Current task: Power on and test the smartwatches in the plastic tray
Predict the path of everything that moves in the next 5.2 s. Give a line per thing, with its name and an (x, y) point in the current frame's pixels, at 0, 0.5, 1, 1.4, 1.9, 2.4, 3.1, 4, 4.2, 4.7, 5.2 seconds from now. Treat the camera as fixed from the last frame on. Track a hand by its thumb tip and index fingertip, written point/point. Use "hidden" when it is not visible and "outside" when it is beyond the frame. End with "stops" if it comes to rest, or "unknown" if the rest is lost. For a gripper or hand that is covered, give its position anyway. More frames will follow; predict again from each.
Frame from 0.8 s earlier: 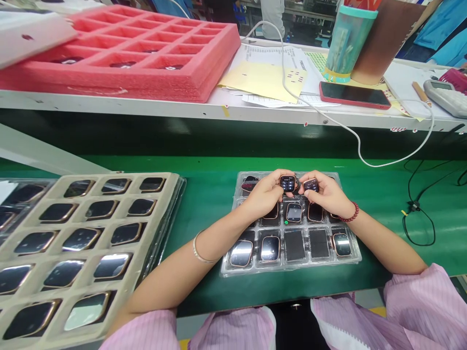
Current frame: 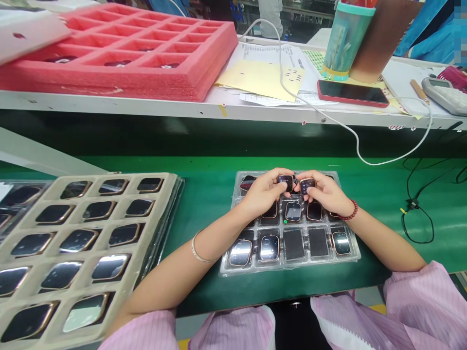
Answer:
left hand: (292, 184)/(293, 175) (291, 191)/(293, 173) (290, 187)/(294, 180) (289, 187)/(294, 180) (289, 189)/(294, 179) (288, 186)/(290, 175) (290, 189)/(292, 176) (285, 193)/(293, 176) (283, 193)/(293, 175) (282, 194)/(293, 173) (289, 190)/(292, 172)
right hand: (302, 188)/(296, 180) (303, 192)/(296, 179) (302, 188)/(296, 182) (304, 188)/(297, 182) (304, 189)/(296, 181) (303, 191)/(294, 180) (304, 190)/(298, 176) stops

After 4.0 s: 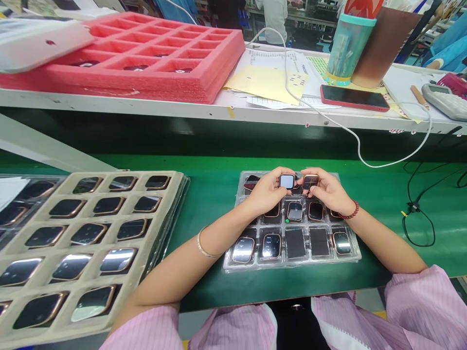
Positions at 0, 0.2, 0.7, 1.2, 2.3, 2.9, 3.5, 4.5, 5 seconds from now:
left hand: (287, 193)/(296, 176) (286, 193)/(296, 176) (284, 194)/(295, 173) (292, 190)/(294, 173) (295, 185)/(294, 178) (292, 174)/(293, 177) (293, 184)/(297, 173) (296, 189)/(298, 179) (295, 191)/(297, 177)
right hand: (307, 189)/(301, 175) (308, 188)/(301, 174) (308, 191)/(301, 171) (307, 189)/(301, 174) (306, 188)/(299, 182) (308, 186)/(303, 187) (306, 188)/(302, 181) (306, 191)/(304, 185) (307, 191)/(304, 178)

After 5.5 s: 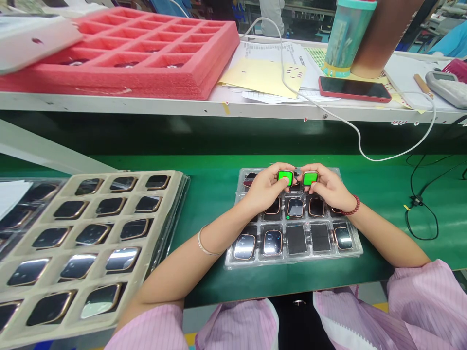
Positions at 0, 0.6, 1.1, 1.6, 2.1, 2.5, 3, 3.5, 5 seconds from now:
rose-gold square smartwatch: (285, 178) (285, 176) (285, 176) (286, 174) (274, 162) (287, 173) (290, 177) stops
rose-gold square smartwatch: (310, 178) (311, 178) (308, 179) (310, 174) (320, 165) (312, 172) (313, 179) stops
left hand: (292, 181)/(295, 171) (292, 184)/(295, 168) (292, 185)/(294, 168) (296, 189)/(293, 162) (270, 151)/(288, 163) (295, 184)/(294, 165) (294, 185)/(297, 168) (295, 187)/(299, 170) (292, 186)/(298, 171)
right hand: (308, 187)/(301, 172) (307, 186)/(303, 172) (307, 188)/(300, 172) (305, 188)/(302, 162) (326, 156)/(304, 169) (310, 183)/(306, 165) (306, 187)/(303, 173) stops

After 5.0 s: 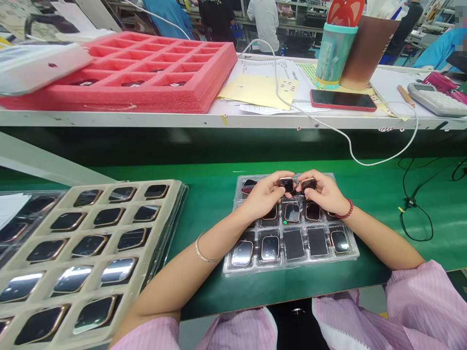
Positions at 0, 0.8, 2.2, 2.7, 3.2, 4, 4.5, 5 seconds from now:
rose-gold square smartwatch: (286, 185) (290, 298) (285, 185) (277, 197) (265, 216) (283, 188) (285, 180) (292, 186)
left hand: (288, 191)/(294, 177) (271, 341)/outside (294, 194)/(293, 180) unknown
right hand: (303, 191)/(299, 181) (308, 181)/(297, 175) (307, 190)/(298, 176) (396, 251)/(346, 200) unknown

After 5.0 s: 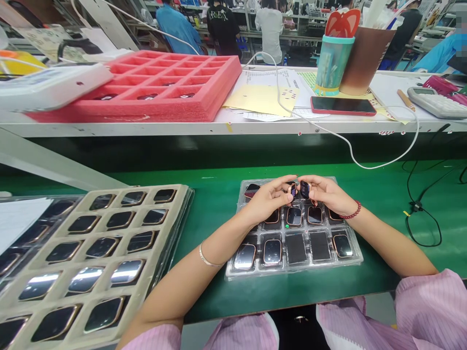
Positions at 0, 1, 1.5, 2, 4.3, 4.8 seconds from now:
rose-gold square smartwatch: (294, 190) (295, 191) (285, 189) (286, 193) (297, 249) (297, 249)
rose-gold square smartwatch: (304, 190) (303, 192) (307, 191) (308, 194) (322, 243) (322, 243)
rose-gold square smartwatch: (252, 190) (252, 190) (252, 190) (252, 190) hidden (336, 206)
left hand: (296, 195)/(298, 178) (297, 197)/(297, 181) (291, 196)/(293, 180) (289, 197)/(293, 194) (9, 349)/(56, 349) (234, 210)/(241, 207)
right hand: (306, 195)/(298, 180) (304, 200)/(295, 184) (304, 196)/(296, 183) (307, 199)/(304, 198) unknown

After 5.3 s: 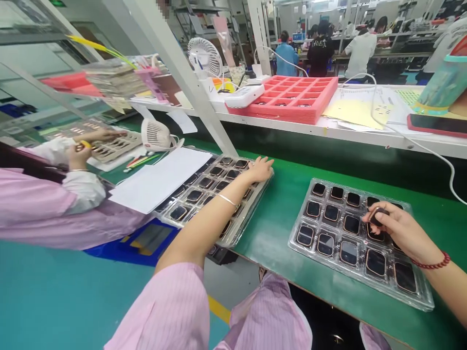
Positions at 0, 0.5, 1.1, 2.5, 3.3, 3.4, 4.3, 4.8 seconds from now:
rose-gold square smartwatch: hidden hidden hidden (346, 195) (349, 200) (350, 200) (345, 207) (344, 206)
rose-gold square smartwatch: (379, 217) (366, 211) (368, 215) (373, 203) (372, 204) (373, 205) (372, 215) (370, 214)
left hand: (271, 171)/(273, 161) (262, 167)/(263, 159) (263, 168)/(265, 163) (348, 197)/(351, 186) (352, 208)/(357, 195) (351, 208)/(357, 196) (350, 211)/(351, 205) (347, 209)/(350, 205)
right hand: (371, 211)/(368, 212) (361, 205)/(358, 208) (362, 210)/(358, 211) (377, 205)/(362, 195) (373, 204)/(363, 193) (370, 207)/(363, 196) (366, 212)/(360, 208) (366, 212)/(360, 208)

